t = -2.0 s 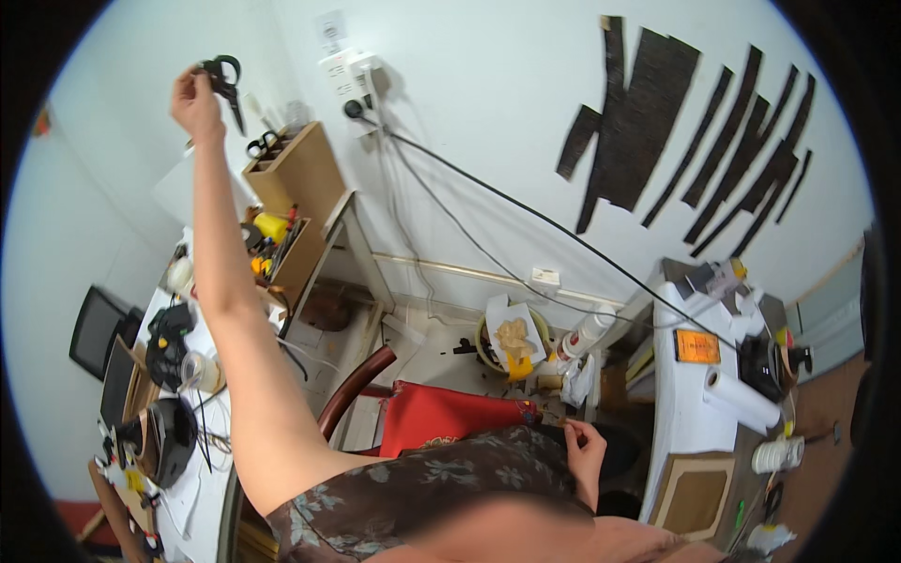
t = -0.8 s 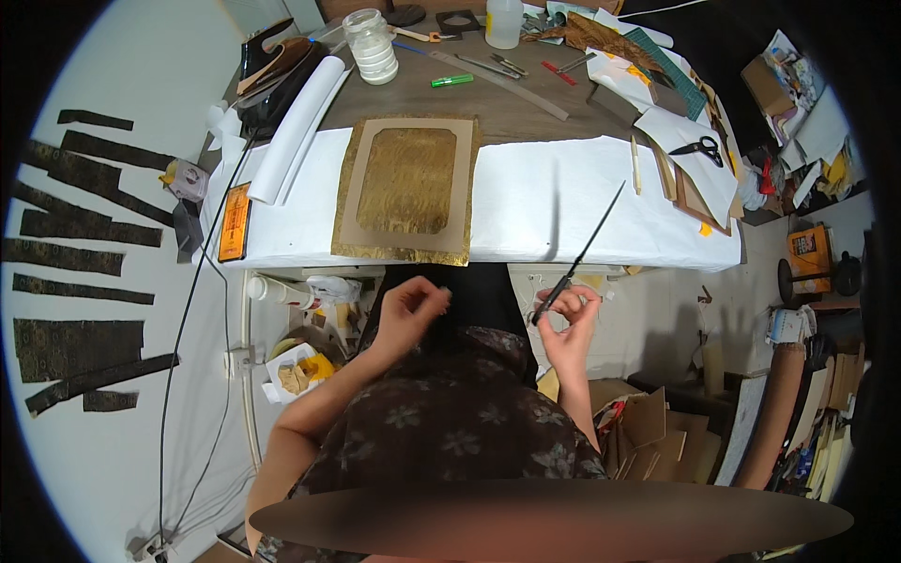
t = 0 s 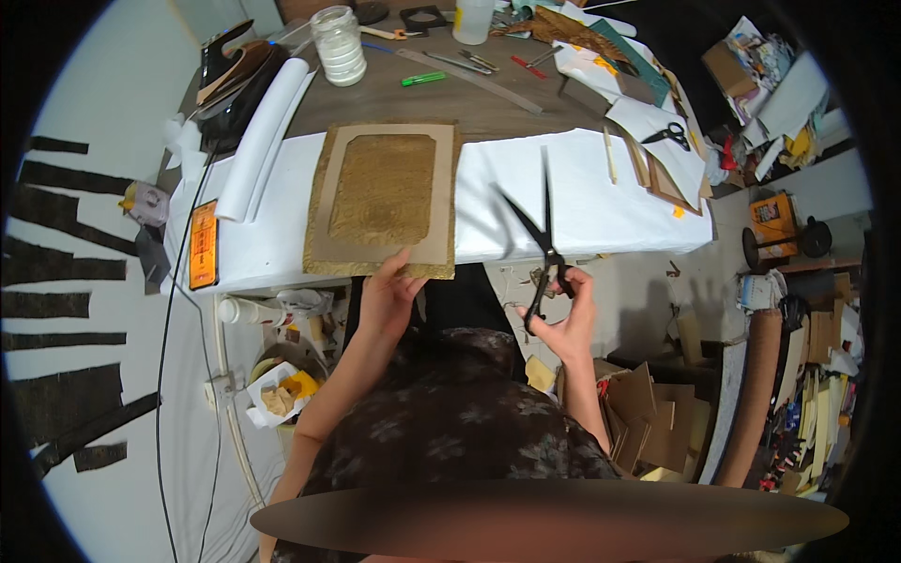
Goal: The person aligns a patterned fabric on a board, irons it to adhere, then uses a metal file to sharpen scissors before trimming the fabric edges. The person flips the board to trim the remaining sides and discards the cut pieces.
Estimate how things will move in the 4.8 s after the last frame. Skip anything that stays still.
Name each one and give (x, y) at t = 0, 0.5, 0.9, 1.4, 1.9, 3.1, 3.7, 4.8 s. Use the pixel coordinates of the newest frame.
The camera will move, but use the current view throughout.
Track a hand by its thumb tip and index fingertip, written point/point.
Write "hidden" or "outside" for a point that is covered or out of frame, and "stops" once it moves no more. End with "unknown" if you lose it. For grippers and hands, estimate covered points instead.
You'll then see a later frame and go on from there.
large black scissors: (550, 255) (518, 264) (502, 266) (449, 288) (388, 250) (445, 287) (450, 303) (451, 319)
silver and red utility knife: (458, 63) (458, 63) (458, 63) (458, 63) (458, 59) (556, 253) (525, 289) (527, 294)
left hand: (400, 252)/(405, 245) (428, 257)/(439, 239) (415, 238)/(423, 231) (434, 269)/(454, 261) (397, 241)/(400, 228) (465, 277)/(465, 258) (471, 303)/(471, 287) (471, 318)/(472, 304)
right hand: (521, 308)/(565, 272) (511, 307)/(549, 276) (499, 310)/(536, 278) (459, 352)/(449, 287) (480, 64)/(471, 58) (556, 261)/(545, 239) (534, 308)/(493, 284) (544, 310)/(496, 292)

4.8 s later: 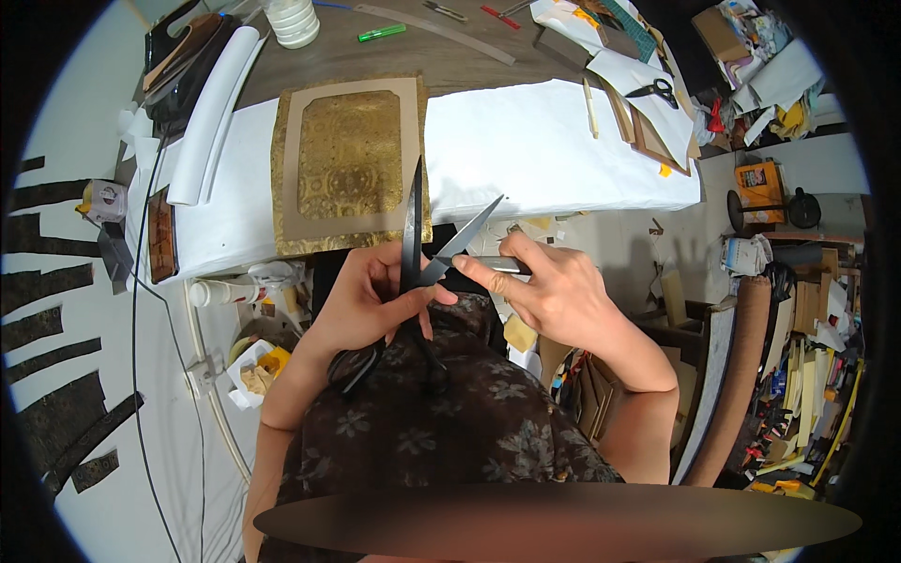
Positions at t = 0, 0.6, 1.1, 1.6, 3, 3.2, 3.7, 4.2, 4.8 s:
large black scissors: (412, 293) (415, 297) (416, 297) (416, 302) (427, 311) (430, 278) (498, 253) (525, 286) (500, 264)
silver and red utility knife: (496, 265) (502, 267) (516, 260) hidden (585, 238) (600, 257) (578, 296) (642, 275) (667, 280)
left hand: (434, 292)/(436, 275) (435, 299)/(440, 283) (436, 299)/(440, 281) (435, 303)/(441, 283) (445, 302)/(451, 289) (453, 280)/(455, 259) (535, 260)/(524, 219) (559, 270)/(564, 268) (523, 242)/(514, 259)

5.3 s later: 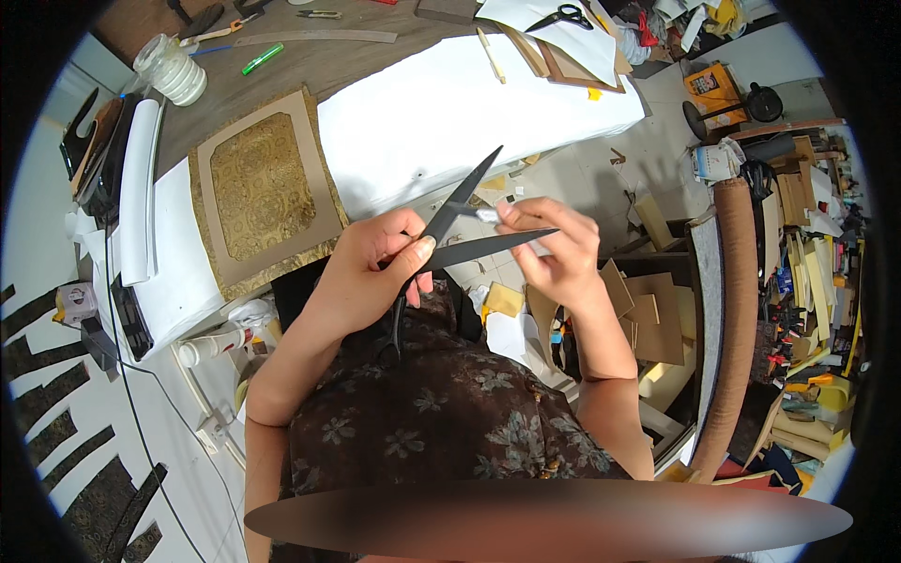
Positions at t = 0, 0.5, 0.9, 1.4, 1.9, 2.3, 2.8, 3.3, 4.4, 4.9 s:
large black scissors: (412, 263) (415, 274) (415, 275) (411, 271) (422, 286) (420, 292) (416, 300) stops
silver and red utility knife: (504, 220) (517, 214) (573, 175) (495, 231) (503, 244) (507, 252) (502, 264) (499, 254) (485, 262) (493, 246)
left hand: (430, 242)/(423, 261) (430, 258)/(418, 276) (434, 259)/(429, 270) (431, 236)/(458, 241) (438, 268)/(462, 260) (437, 280)/(459, 273) (430, 295)/(458, 276) (433, 288)/(454, 258) (424, 290)/(446, 255) (423, 295)/(444, 263)
right hand: (508, 233)/(508, 221) (524, 212)/(530, 208) (565, 176)/(570, 164) (504, 245)/(490, 218) (520, 267)/(471, 235) (517, 280)/(463, 255) (519, 280)/(455, 256) (522, 280)/(470, 252) (501, 276)/(448, 268) (510, 266)/(458, 248)

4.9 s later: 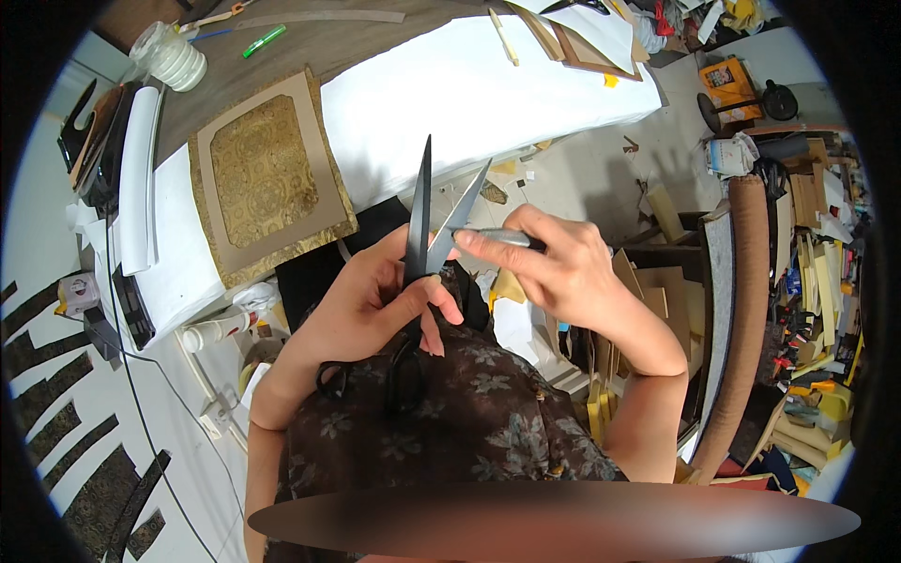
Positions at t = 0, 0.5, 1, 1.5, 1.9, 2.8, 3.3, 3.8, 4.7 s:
silver and red utility knife: (503, 236) (497, 251) (514, 230) (515, 235) (522, 226) (534, 218) (544, 200) (542, 212) (531, 215)
right hand: (520, 258)/(465, 239) (518, 261)/(459, 249) (528, 250)/(473, 239) (533, 251)/(477, 234) (541, 240)/(486, 219) (550, 230)/(500, 207) (553, 226)/(504, 197) (554, 229)/(506, 201) (547, 232)/(494, 208)

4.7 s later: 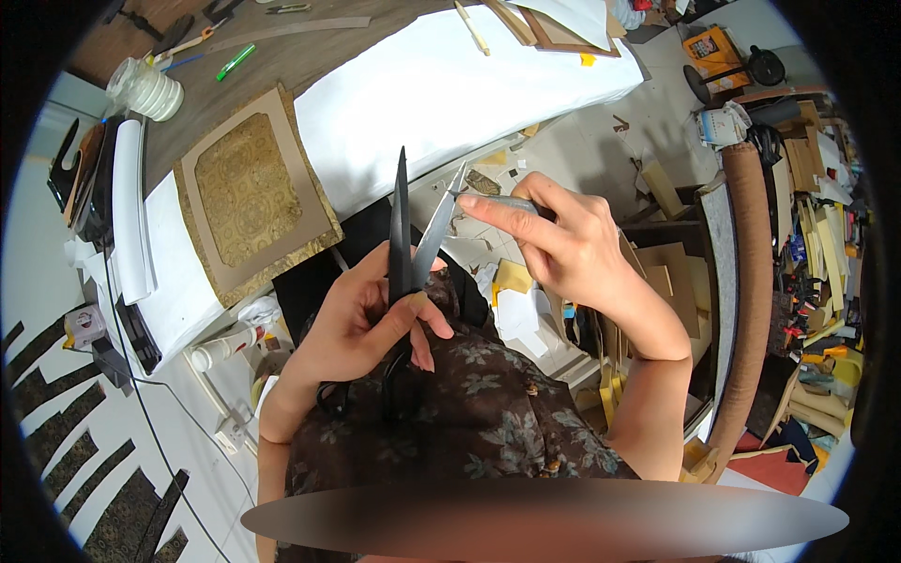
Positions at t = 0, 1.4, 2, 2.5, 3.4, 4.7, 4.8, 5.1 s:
large black scissors: (403, 301) (402, 303) (402, 300) (402, 303) (413, 214) (430, 272) (428, 268) (426, 263)
silver and red utility knife: (510, 205) (521, 196) (513, 199) (518, 194) (530, 236) (577, 148) (582, 146) (524, 186)
left hand: (416, 300)/(437, 261) (415, 301)/(438, 264) (417, 300)/(438, 262) (415, 305)/(437, 264) (454, 209)/(445, 176) (452, 262)/(475, 227) (451, 261)/(474, 225) (448, 243)/(469, 227)
right hand: (530, 221)/(468, 203) (539, 211)/(479, 187) (533, 211)/(472, 191) (536, 206)/(477, 184) (538, 249)/(518, 225) (565, 158)/(550, 124) (565, 154)/(559, 117) (479, 189)/(481, 168)

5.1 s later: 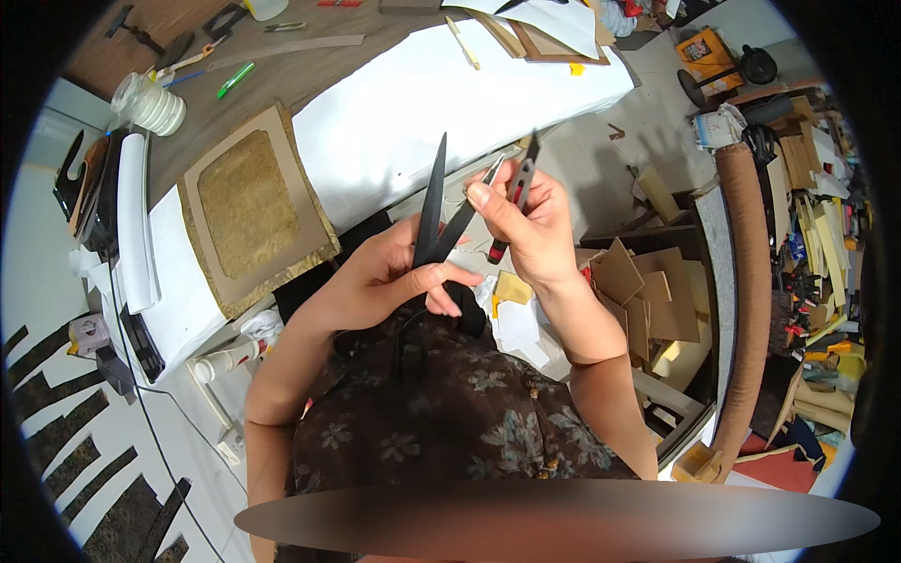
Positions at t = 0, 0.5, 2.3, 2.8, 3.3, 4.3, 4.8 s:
large black scissors: (422, 274) (408, 266) (408, 278) (406, 280) (403, 278) (378, 275) (382, 259)
silver and red utility knife: (515, 197) (542, 200) (522, 185) (506, 210) (497, 222) (475, 219) (560, 190)
left hand: (442, 255)/(463, 238) (418, 234)/(427, 262) (422, 257)/(411, 288) (418, 257)/(407, 288) (412, 247)/(413, 283) (382, 253)/(377, 279) (387, 229)/(390, 261)
right hand: (472, 202)/(474, 181) (510, 197)/(512, 187) (504, 192)/(500, 183) (499, 202)/(503, 197) (489, 216)/(489, 207) (466, 213)/(470, 214) (526, 182)/(536, 145)

